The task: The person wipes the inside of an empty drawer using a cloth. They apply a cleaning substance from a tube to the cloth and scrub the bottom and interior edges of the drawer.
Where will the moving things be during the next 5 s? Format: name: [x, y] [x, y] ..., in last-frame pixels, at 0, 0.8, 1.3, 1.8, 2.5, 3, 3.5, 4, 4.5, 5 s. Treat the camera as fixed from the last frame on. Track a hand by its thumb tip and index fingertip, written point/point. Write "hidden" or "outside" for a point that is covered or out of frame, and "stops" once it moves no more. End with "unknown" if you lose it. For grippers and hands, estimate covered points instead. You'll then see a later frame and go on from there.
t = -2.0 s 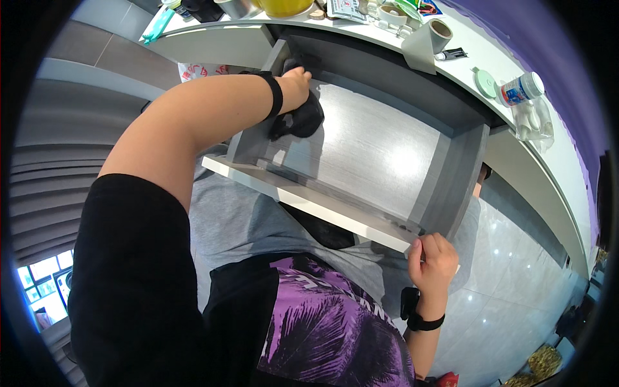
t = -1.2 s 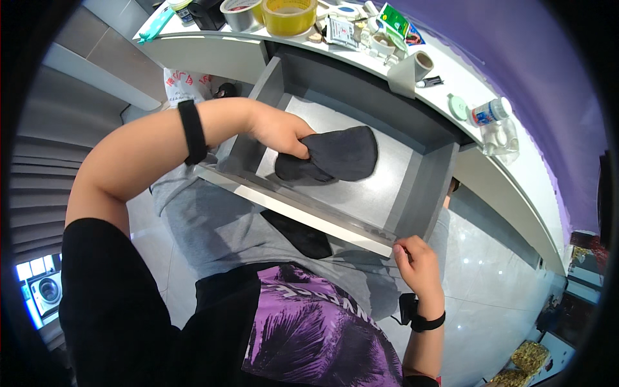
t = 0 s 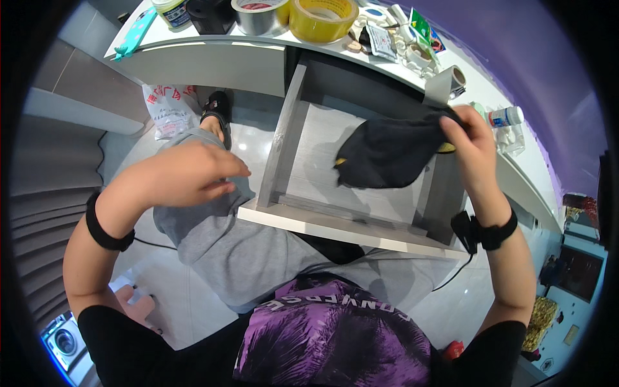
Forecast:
dark gray and yellow cloth: [389, 151] [347, 150] [348, 149] [344, 150] [343, 151] [362, 148] [367, 152] [396, 184] [400, 173] [412, 169]
left hand: [229, 194]/[247, 175] [236, 227]/[272, 212] [238, 229]/[273, 211] [240, 229]/[271, 212] [241, 228]/[271, 211] [242, 227]/[272, 211] [267, 224]/[293, 202] [361, 175]/[380, 172] [419, 124]/[418, 120] [395, 134]/[400, 119]
right hand: [440, 122]/[439, 122] [311, 120]/[308, 103] [303, 191]/[290, 188] [303, 196]/[285, 192] [312, 197]/[291, 193] [357, 203]/[344, 204] [391, 183]/[374, 183] [428, 186]/[411, 181] [463, 183]/[449, 151] [433, 139]/[432, 128]

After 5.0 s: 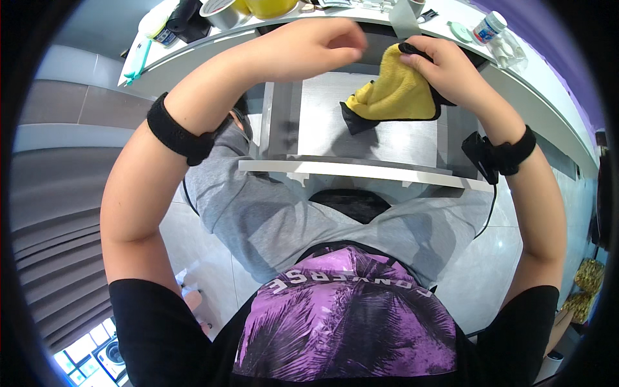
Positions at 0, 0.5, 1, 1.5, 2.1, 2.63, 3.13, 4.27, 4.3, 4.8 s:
dark gray and yellow cloth: [397, 93] [378, 122] [385, 125] [381, 133] [380, 133] [376, 132] [375, 133] stops
left hand: [352, 56]/[358, 45] [275, 117]/[292, 71] [283, 123]/[291, 87] [281, 125]/[287, 98] [286, 126]/[282, 108] [278, 121]/[281, 94] stops
right hand: [402, 55]/[402, 48] [351, 89]/[347, 84] [350, 118]/[344, 115] [344, 121]/[343, 120] [346, 118]/[340, 117] [346, 113]/[339, 112] [345, 111]/[339, 109] [343, 114]/[341, 111] [343, 114]/[342, 110] [343, 108]/[344, 105]

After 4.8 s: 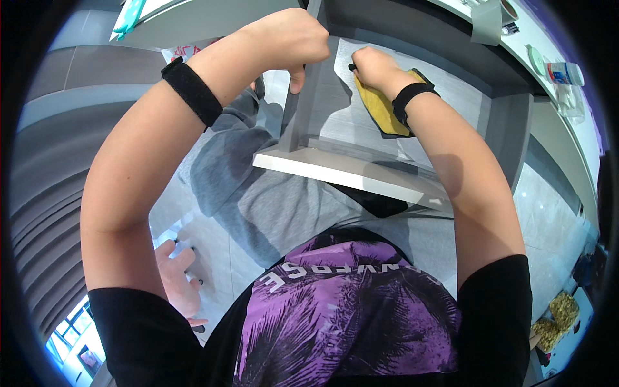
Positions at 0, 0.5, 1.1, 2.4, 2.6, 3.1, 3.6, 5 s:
dark gray and yellow cloth: [387, 106] [387, 109] [384, 111] [396, 100] [393, 111] [379, 90] [378, 98] [366, 99]
left hand: [290, 85]/[299, 54] [288, 85]/[297, 56] [289, 78]/[299, 51] [288, 82]/[302, 53] [288, 81]/[301, 53] [293, 85]/[308, 52] [292, 81]/[305, 52] [291, 78]/[311, 46]
right hand: [358, 71]/[360, 68] [359, 78]/[353, 75] [353, 84]/[353, 79] [385, 69]/[391, 64] [364, 105]/[362, 91] [341, 78]/[334, 66] [331, 116]/[321, 110] [326, 39]/[329, 32]

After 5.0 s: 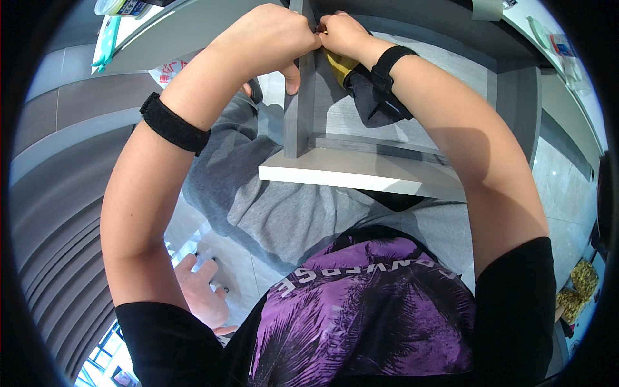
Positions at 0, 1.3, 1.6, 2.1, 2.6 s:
dark gray and yellow cloth: [368, 89] [372, 87] [364, 86] [432, 85] [468, 96]
left hand: [284, 82]/[298, 46] [283, 87]/[290, 55] [285, 82]/[292, 51] [279, 78]/[286, 49] [311, 89]/[325, 49]
right hand: [317, 34]/[319, 26] [323, 104]/[319, 104] [325, 128]/[323, 129] [432, 136]/[424, 136] [521, 86]/[524, 77]

